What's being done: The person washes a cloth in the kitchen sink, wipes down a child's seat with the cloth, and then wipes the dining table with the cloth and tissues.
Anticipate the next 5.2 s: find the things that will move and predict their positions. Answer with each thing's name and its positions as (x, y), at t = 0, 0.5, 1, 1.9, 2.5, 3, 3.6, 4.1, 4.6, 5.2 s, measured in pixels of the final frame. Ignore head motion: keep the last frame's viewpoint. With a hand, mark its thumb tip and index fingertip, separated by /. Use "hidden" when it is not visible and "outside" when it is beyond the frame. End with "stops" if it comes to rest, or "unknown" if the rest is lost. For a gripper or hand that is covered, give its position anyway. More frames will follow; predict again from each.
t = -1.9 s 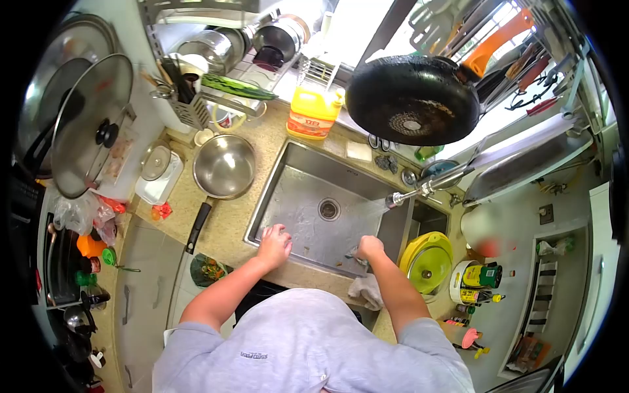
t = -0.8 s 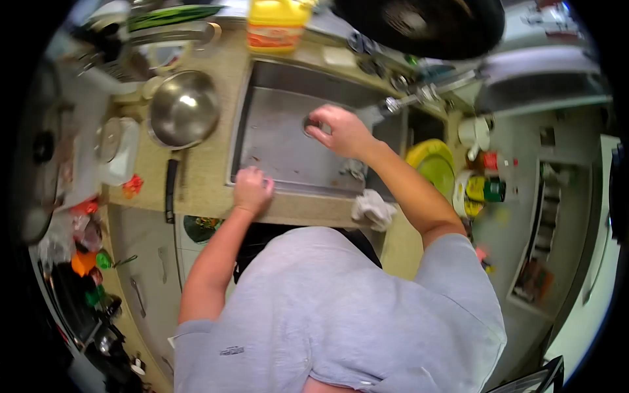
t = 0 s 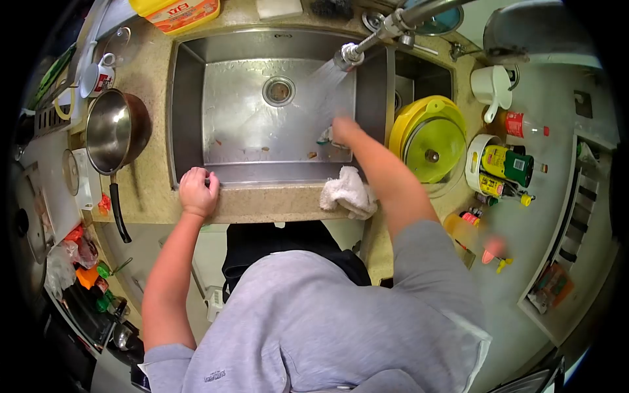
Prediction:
striped dishcloth with green trim: (329, 138) (315, 103) (320, 80) (318, 76) (318, 75) (210, 107) (196, 162) (233, 161) (301, 168) (311, 162)
chrome flexible faucet spray head: (349, 56) (349, 56) (349, 56) (349, 56) (341, 58) (307, 40) (317, 75) (344, 87) (360, 89) (366, 86)
left hand: (212, 174)/(207, 178) (215, 175)/(209, 175) (322, 86)/(319, 77) (310, 47)/(313, 52) (322, 56)/(327, 58) (203, 84)/(210, 92) (199, 158)/(198, 149) (240, 170)/(239, 166) (317, 182)/(299, 175) (334, 148)/(324, 152)
right hand: (337, 137)/(337, 131) (325, 85)/(324, 83) (330, 62)/(328, 61) (335, 59)/(328, 53) (336, 56)/(347, 46) (320, 35)/(316, 34) (326, 59)/(324, 66) (339, 74)/(350, 82) (351, 79)/(365, 81) (359, 79)/(370, 78)

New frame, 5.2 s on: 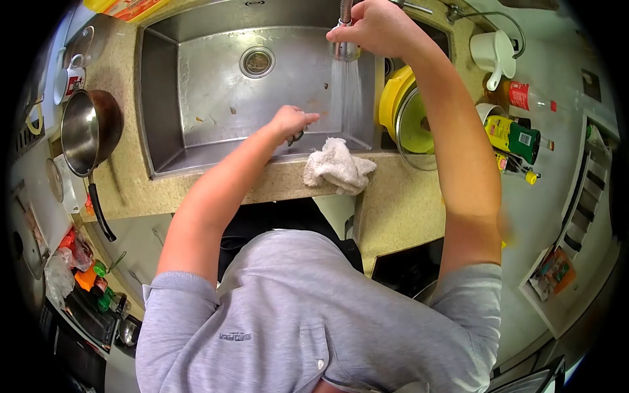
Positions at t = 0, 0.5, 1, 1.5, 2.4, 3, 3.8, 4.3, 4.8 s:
striped dishcloth with green trim: (295, 135) (284, 101) (293, 75) (273, 76) (173, 76) (177, 77) (171, 151) (161, 149) (160, 148)
chrome flexible faucet spray head: (345, 45) (317, 40) (336, 35) (332, 26) (270, 5) outside (346, 9) (279, 16) (277, 20)
left hand: (318, 118)/(307, 123) (292, 93)/(295, 95) (299, 70)/(301, 74) (281, 68)/(281, 71) (162, 62)/(172, 55) (170, 49)/(177, 60) (178, 147)/(173, 148) stops
right hand: (335, 37)/(349, 35) (311, 27)/(318, 35) (326, 27)/(333, 29) (323, 20)/(331, 18) outside/(280, 4) outside (331, 9)/(355, 8) (287, 1)/(283, 9) (289, 2)/(283, 11)

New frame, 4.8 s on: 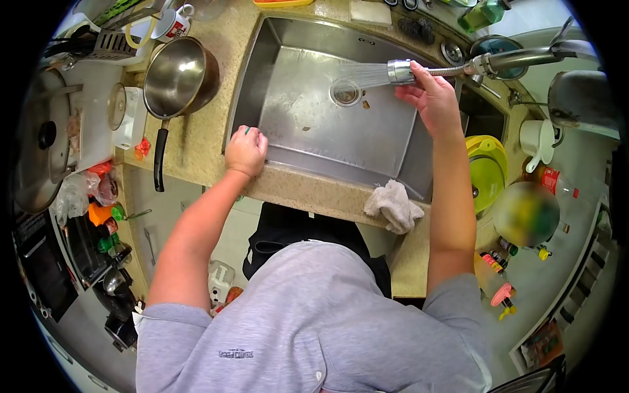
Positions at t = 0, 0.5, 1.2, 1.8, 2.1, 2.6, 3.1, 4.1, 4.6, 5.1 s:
striped dishcloth with green trim: (247, 131) (248, 135) (245, 144) (244, 140) (244, 136) (291, 126) (350, 117) (367, 110) (359, 129) (358, 124)
chrome flexible faucet spray head: (401, 72) (430, 79) stops
small orange scrap: (139, 152) (139, 152) (139, 152) (139, 152) (139, 152) (139, 152) (139, 152) (139, 152) (135, 153) (170, 200)
left hand: (261, 135)/(258, 135) (261, 135)/(258, 135) (261, 135)/(260, 133) (262, 135)/(260, 134) (262, 135)/(259, 136) (265, 138)/(258, 123) (311, 98)/(345, 104) (221, 143)/(223, 138) (138, 152)/(135, 155) (168, 192)/(169, 196)
right hand: (418, 64)/(408, 67) (348, 118)/(353, 115) (354, 98)/(351, 100) (384, 69)/(377, 71) (398, 76)/(396, 81) (477, 63)/(474, 73) (331, 110)/(332, 100) (344, 86)/(345, 94) (333, 124)/(340, 113) (328, 119)/(333, 112)

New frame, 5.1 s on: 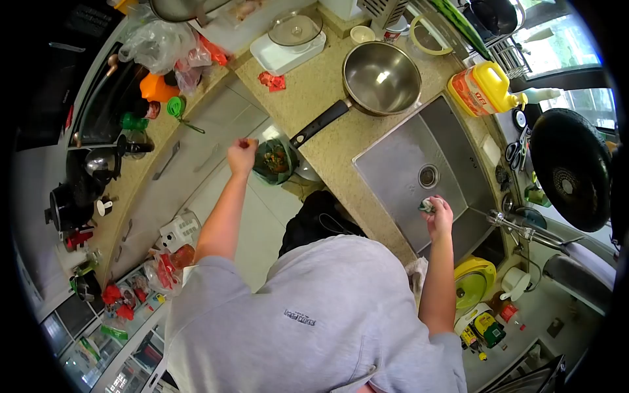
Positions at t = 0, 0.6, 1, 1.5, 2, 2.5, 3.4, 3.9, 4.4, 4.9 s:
striped dishcloth with green trim: (428, 206) (426, 200) (428, 191) (447, 172) (411, 182) (381, 183) (367, 184) (367, 184) hidden hidden
off-white cleaning cloth: (417, 278) (417, 278) (417, 278) (417, 278) (417, 278) (417, 278) (407, 271) (382, 325) (314, 387) (210, 357)
left hand: (254, 139)/(247, 141) (331, 194)/(327, 197) (446, 206)/(446, 198) (478, 195)/(469, 199) (455, 222)/(454, 217) (374, 216)/(379, 214) (432, 280)/(428, 281) (409, 348)/(403, 351) outside (199, 373)/(198, 372)
right hand: (433, 198)/(434, 195) (444, 198)/(439, 196) (458, 227)/(460, 217) (487, 238)/(484, 232) (451, 231)/(452, 218) (397, 243)/(397, 234) (430, 296)/(431, 286) (383, 370)/(390, 361) outside (198, 375)/(203, 379)

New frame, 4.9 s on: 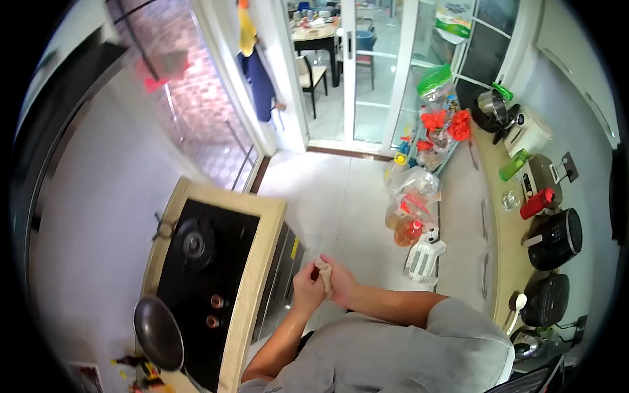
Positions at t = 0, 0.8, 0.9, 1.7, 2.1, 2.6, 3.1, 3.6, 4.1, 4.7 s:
off-white cleaning cloth: (323, 275) (312, 91) (309, 84) (322, 55) (357, 41) (364, 34) (353, 25) (347, 25) (344, 32) (344, 32)
left hand: (323, 270)/(326, 266) (310, 80)/(318, 80) (310, 73)/(316, 74) (319, 48)/(324, 49) (357, 41)/(360, 44) (348, 33)/(351, 38) (341, 34)/(347, 37) stops
right hand: (323, 257)/(311, 263) (315, 77)/(317, 70) (323, 71)/(325, 65) (336, 45)/(342, 44) (352, 42)/(359, 41) (367, 33)/(369, 34) (354, 23)/(356, 23) (348, 24)/(347, 23) (346, 30)/(343, 29) (347, 30)/(345, 30)

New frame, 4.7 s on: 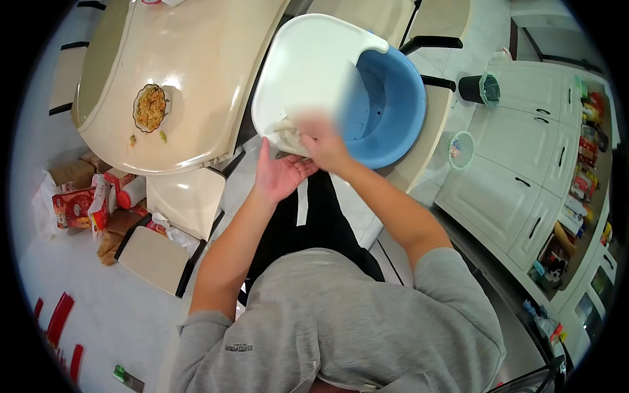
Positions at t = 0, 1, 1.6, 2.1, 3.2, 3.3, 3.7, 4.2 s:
off-white cleaning cloth: (289, 136) (299, 131) (297, 141) (282, 135) (293, 88) (267, 118) (327, 148) (343, 137)
left hand: (264, 136)/(308, 147) (267, 140)/(310, 148) (265, 138)/(305, 145) (261, 139)/(298, 147) (262, 134)/(299, 150) (261, 136)/(297, 149) (275, 154)/(297, 164) (331, 124)/(345, 128)
right hand: (304, 132)/(298, 117) (295, 141)/(292, 127) (296, 130)/(289, 125) (297, 149)/(284, 135) (293, 95)/(291, 87) (270, 122)/(268, 112) (338, 140)/(328, 132) (347, 151)/(359, 129)

